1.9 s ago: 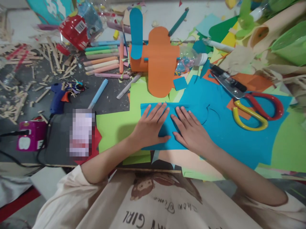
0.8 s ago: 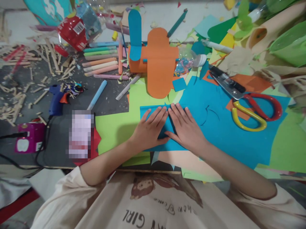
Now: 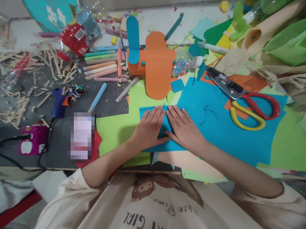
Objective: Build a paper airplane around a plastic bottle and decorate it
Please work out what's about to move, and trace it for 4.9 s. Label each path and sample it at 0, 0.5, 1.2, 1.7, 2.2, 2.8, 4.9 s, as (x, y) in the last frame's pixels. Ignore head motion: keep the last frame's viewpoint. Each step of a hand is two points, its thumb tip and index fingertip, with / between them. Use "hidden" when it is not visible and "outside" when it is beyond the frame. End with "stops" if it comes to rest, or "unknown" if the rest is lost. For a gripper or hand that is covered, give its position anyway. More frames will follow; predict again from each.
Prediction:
blue rectangular paper sheet: (164, 130) (164, 130) (161, 129) (163, 131) (179, 127) (166, 92) (152, 83)
scissors with red and yellow handles: (238, 97) (238, 97) (238, 97) (238, 97) (238, 97) (238, 97) (254, 105)
left hand: (168, 136)/(164, 112) (167, 135)/(163, 112) (152, 132)/(146, 110) (153, 123)/(150, 110) (152, 109)/(148, 115) (155, 112)/(134, 89) (147, 111)/(144, 94)
right hand: (164, 130)/(164, 112) (168, 124)/(163, 117) (176, 115)/(175, 105) (177, 110)/(177, 115) (193, 95)/(187, 100) (185, 104)/(176, 103) (244, 114)/(245, 104)

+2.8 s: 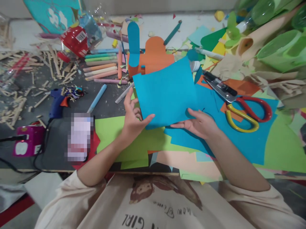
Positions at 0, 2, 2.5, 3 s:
blue rectangular paper sheet: (165, 94) (152, 85) (147, 78) (154, 82)
scissors with red and yellow handles: (232, 101) (249, 107) (222, 124) (193, 143)
left hand: (155, 114)/(134, 91) (146, 113)/(144, 96) (145, 109)/(136, 91) (148, 112)/(140, 90)
right hand: (183, 107)/(175, 106) (239, 117)/(240, 107) unknown

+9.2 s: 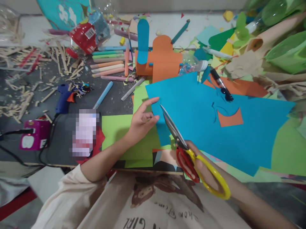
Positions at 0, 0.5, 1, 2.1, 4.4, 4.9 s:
blue rectangular paper sheet: (179, 107) (180, 126) (178, 125) (179, 130) (215, 124) (215, 124)
scissors with red and yellow handles: hidden hidden (200, 141) (199, 140) (197, 138) (179, 143)
small blue paper strip: hidden (150, 138) (149, 140) (150, 141) (157, 114) (159, 118)
left hand: (161, 116)/(160, 100) (160, 124)/(168, 111) (161, 125)/(168, 113) (159, 128)/(169, 115) (160, 113)/(149, 90) (162, 112)/(152, 115)

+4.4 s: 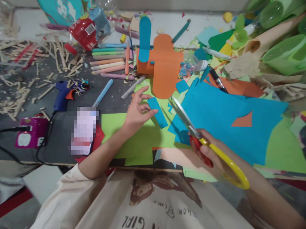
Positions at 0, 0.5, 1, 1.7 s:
scissors with red and yellow handles: (197, 135) (179, 140) (178, 145) hidden
small blue paper strip: (157, 113) (160, 116) (158, 120) (158, 120)
left hand: (161, 111)/(150, 88) (163, 109)/(153, 113) (159, 113)/(154, 118) (159, 114)/(155, 118)
right hand: (196, 145)/(190, 140) (180, 150)/(171, 144) (180, 154)/(169, 149) unknown

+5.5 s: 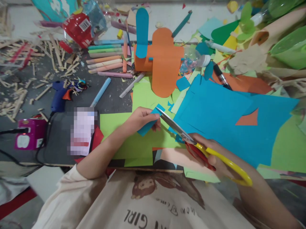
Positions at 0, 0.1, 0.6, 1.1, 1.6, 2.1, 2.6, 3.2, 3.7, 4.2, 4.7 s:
scissors with red and yellow handles: (190, 141) (190, 140) (189, 140) (189, 140) (187, 140) (195, 137) (234, 108) (235, 105) stops
small blue paper strip: (150, 123) (150, 123) (150, 123) (149, 123) (148, 123) (148, 122) (150, 117) (156, 118) (158, 128) stops
orange paper and plastic bottle airplane: (164, 60) (164, 60) (164, 60) (164, 60) (164, 60) (164, 60) (164, 60) (164, 61) (169, 81) stops
left hand: (164, 118)/(158, 126) (164, 119)/(158, 127) (164, 119)/(159, 127) (166, 119)/(158, 128) (165, 119)/(158, 127) (164, 116)/(158, 124) (162, 112)/(159, 119) (164, 119)/(152, 125) (146, 106)/(147, 107) (151, 105)/(152, 108) (155, 110)/(153, 118)
right hand: (208, 162)/(186, 149) (209, 160)/(185, 149) (204, 161)/(182, 147) (205, 163)/(182, 146) (197, 159)/(181, 146) (191, 145)/(187, 138) (232, 119)/(236, 110) (184, 73)/(187, 47) (186, 93)/(186, 73) (179, 101)/(180, 83) (183, 96)/(178, 81)

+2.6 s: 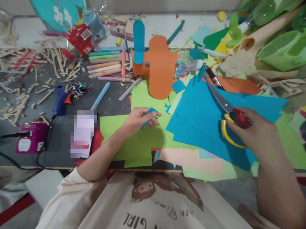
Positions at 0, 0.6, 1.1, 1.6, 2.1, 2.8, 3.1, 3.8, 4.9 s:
small blue paper strip: (149, 118) (154, 119) (156, 129) stops
orange paper and plastic bottle airplane: (161, 66) (160, 66) (164, 85) (164, 89) (164, 87) (166, 86) stops
dark blue hot glue gun: (61, 96) (61, 96) (61, 96) (61, 96) (61, 96) (62, 94) (84, 91) (144, 84) (126, 85)
left hand: (160, 113)/(157, 121) (161, 120)/(151, 127) (144, 108)/(145, 109) (149, 107)/(150, 110) (152, 111)/(151, 119) (79, 100)/(66, 98) unknown
right hand: (226, 119)/(230, 110) (179, 77)/(181, 53) (182, 95)/(181, 77) (175, 103)/(176, 86) (179, 98)/(174, 84) stops

